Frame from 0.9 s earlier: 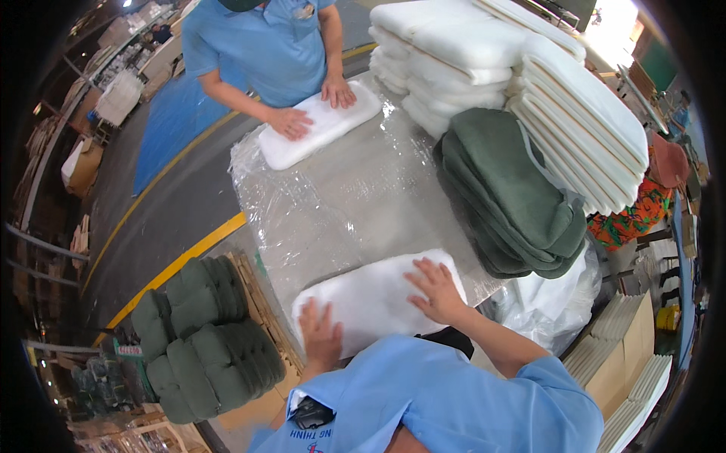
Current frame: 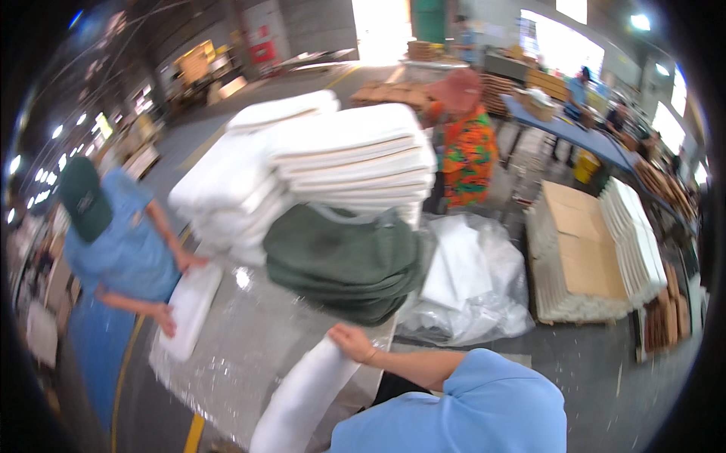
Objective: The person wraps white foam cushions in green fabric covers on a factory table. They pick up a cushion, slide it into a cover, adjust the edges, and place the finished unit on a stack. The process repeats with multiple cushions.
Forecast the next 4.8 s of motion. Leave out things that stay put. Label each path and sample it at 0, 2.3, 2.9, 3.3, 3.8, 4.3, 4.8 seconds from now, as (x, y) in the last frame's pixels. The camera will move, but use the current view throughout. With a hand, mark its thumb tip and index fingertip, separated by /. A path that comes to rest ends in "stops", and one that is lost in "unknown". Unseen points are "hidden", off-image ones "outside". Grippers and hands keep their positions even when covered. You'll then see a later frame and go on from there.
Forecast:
white foam cushion: (302, 396) (308, 407) (302, 422) (311, 434) (305, 445) stops
green fabric cushion cover: (338, 245) (338, 245) (338, 256) (320, 271) (234, 389) (237, 412) (246, 393)
left hand: (241, 439)/(247, 433) (324, 410)/(301, 396) (330, 407)/(307, 391) (341, 408)/(319, 393) (221, 442)/(205, 434) outside (252, 447)/(240, 441)
right hand: (326, 334)/(326, 337) (603, 336)/(639, 332) (293, 273)/(299, 265) (286, 244)/(287, 238) (222, 352)/(222, 350) (228, 381)/(233, 378) (229, 361)/(232, 367)

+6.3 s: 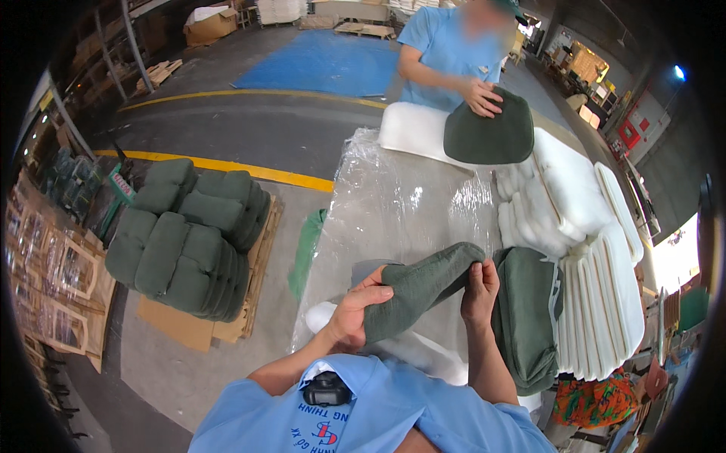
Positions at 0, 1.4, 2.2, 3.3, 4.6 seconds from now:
white foam cushion: (397, 347) (397, 347) (397, 347) (331, 320) (384, 349)
green fabric cushion cover: (417, 290) (423, 304) (448, 313) (397, 306) (380, 319)
left hand: (386, 295)/(403, 273) (357, 295)/(369, 301) (378, 300)/(386, 289) (331, 318)/(352, 314) (328, 321)/(332, 308)
right hand: (476, 262)/(469, 262) (403, 253)/(393, 257) (431, 268)/(416, 272) (369, 274)/(363, 285) (446, 320)/(443, 312)

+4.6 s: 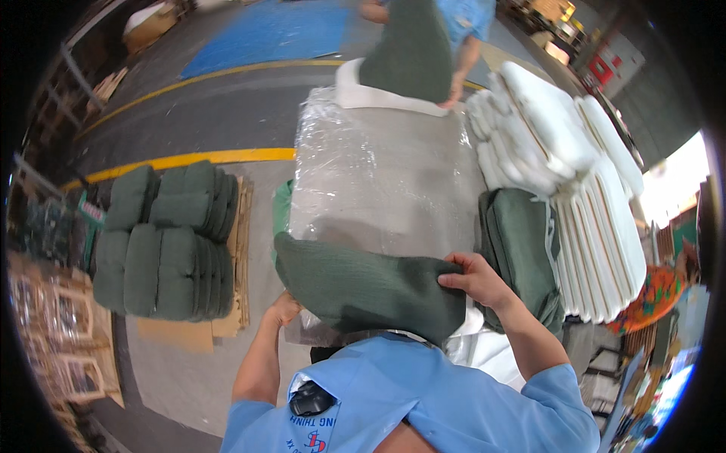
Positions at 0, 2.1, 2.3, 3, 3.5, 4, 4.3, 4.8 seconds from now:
white foam cushion: (380, 320) (411, 341) (412, 340) (418, 334) stops
green fabric cushion cover: (369, 290) (382, 371) (380, 365) (366, 357) (376, 371) (360, 365) (363, 363) (364, 352)
left hand: (316, 301)/(317, 285) (378, 343)/(379, 348) (433, 334)/(434, 336) (425, 354)/(434, 353) (387, 403)/(393, 406) (409, 355)/(406, 351) (418, 355)/(417, 355) (410, 359)/(392, 351)
right hand: (440, 281)/(436, 272) (417, 398)/(417, 391) (411, 401)/(411, 394) (410, 349)/(381, 328) (417, 354)/(411, 350) (413, 356)/(417, 350) (397, 358)/(399, 346) (407, 353)/(397, 349)

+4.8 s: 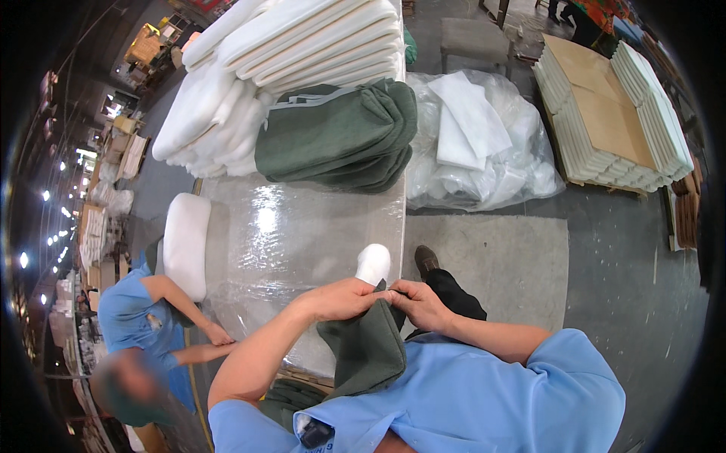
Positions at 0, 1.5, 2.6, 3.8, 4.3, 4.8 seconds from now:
white foam cushion: (371, 272) (376, 256) hidden (398, 278) hidden hidden
green fabric cushion cover: (368, 345) (353, 302) (390, 325) (396, 324) (405, 335) (397, 335)
left hand: (385, 300)/(377, 315) (377, 253)/(381, 260) (413, 263)/(405, 267) (365, 293)/(362, 300) (426, 272)/(415, 278) (417, 279)/(413, 278)
right hand: (386, 296)/(383, 303) (382, 258)/(383, 264) (416, 256)/(400, 266) (413, 264)/(401, 275) (419, 283)/(406, 291) (404, 278)/(392, 286)

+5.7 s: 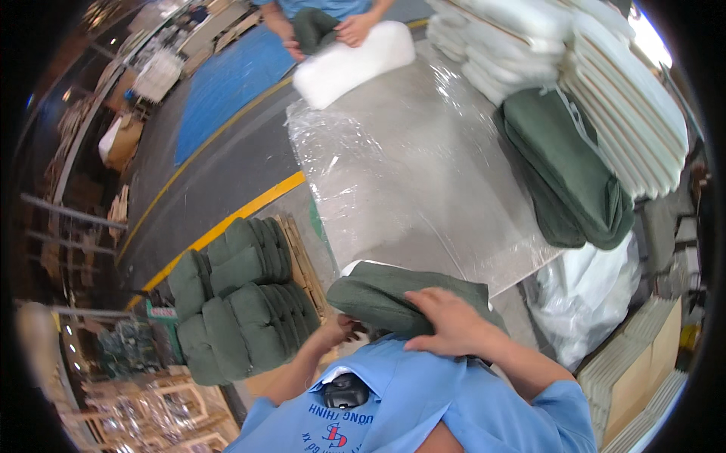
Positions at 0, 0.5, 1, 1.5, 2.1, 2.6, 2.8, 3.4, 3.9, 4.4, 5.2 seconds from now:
white foam cushion: (411, 297) (440, 270) (477, 232) (472, 252) (425, 279) (479, 275) (481, 279) (479, 299) (491, 302) (478, 307) (485, 300)
green fabric cushion cover: (406, 300) (479, 243) (445, 269) (436, 277) (442, 298) (449, 312) (449, 316) (455, 317) (465, 323) (460, 326) (484, 318)
left hand: (362, 324)/(366, 320) (439, 233)/(433, 224) (490, 267)/(490, 277) (446, 282)/(440, 288) (447, 264)/(439, 268) (470, 278)/(463, 283) (475, 280)/(466, 287) (495, 277)/(485, 277) (496, 282)/(481, 284) (496, 282)/(484, 284) (502, 292)/(493, 291)
right hand: (415, 338)/(418, 291) (495, 249)/(504, 214) (491, 284)/(509, 257) (483, 291)/(487, 283) (482, 296)/(481, 286) (492, 307)/(480, 299) (494, 308)/(481, 300) (485, 318)/(469, 308) (508, 318)/(491, 303) (490, 316)/(476, 307) (524, 305)/(520, 304)

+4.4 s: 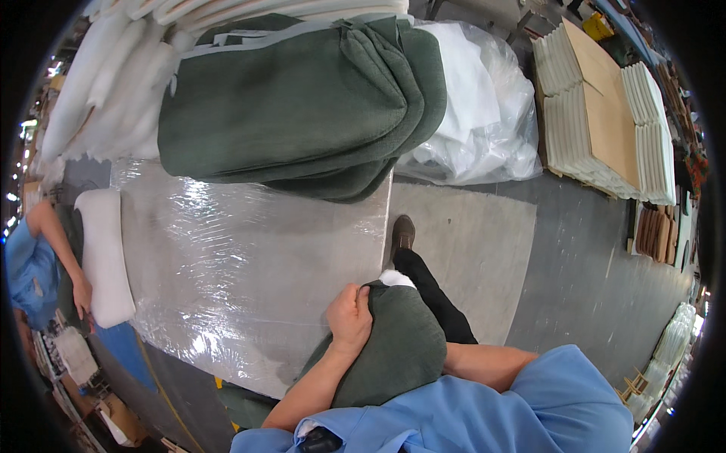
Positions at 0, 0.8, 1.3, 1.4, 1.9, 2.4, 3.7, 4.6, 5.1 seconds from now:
white foam cushion: (392, 281) (385, 287) (382, 317) stops
green fabric cushion cover: (383, 349) (382, 354) (378, 366) (378, 366) (372, 369) (363, 375) (351, 405) (365, 400) (356, 410)
left hand: (365, 286)/(359, 299) (377, 297)/(371, 302) (384, 320)/(380, 319) (385, 323)/(381, 321) (379, 320)/(374, 319) (386, 332)/(380, 330) (408, 386)/(398, 385) (406, 349)/(408, 342) (400, 365)/(398, 359)
right hand: (405, 294)/(384, 303) (409, 292)/(406, 290) (414, 332)/(414, 326) (415, 331)/(415, 324) (413, 331)/(410, 326) (412, 337)/(409, 330) (427, 352)/(413, 358) (422, 343)/(417, 339) (419, 374)/(411, 366)

